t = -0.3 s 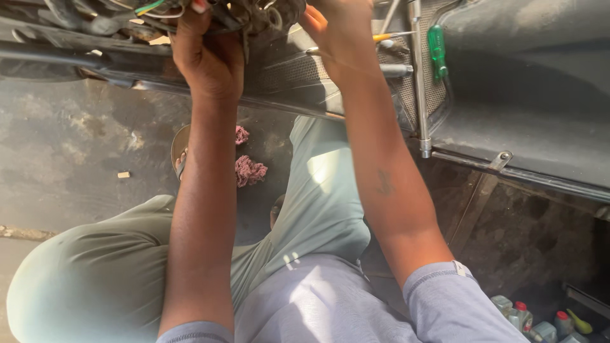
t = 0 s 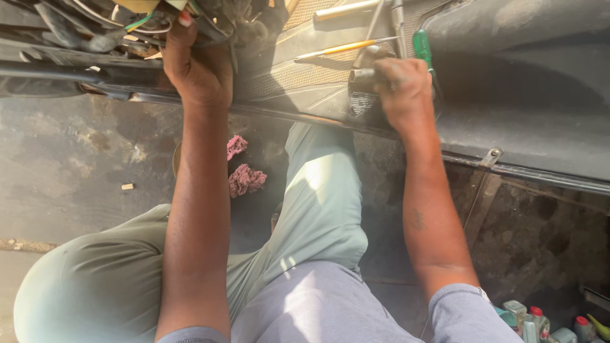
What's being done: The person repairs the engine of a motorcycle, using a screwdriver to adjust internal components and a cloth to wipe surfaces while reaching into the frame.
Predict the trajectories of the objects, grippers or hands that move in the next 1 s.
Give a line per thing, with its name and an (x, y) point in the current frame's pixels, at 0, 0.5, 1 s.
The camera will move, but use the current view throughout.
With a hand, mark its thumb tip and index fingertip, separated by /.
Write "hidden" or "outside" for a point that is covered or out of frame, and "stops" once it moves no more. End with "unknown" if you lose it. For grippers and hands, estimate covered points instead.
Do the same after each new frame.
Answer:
left hand: (187, 22)/outside (207, 13)/outside (211, 24)/outside
right hand: (378, 81)/(377, 57) outside outside

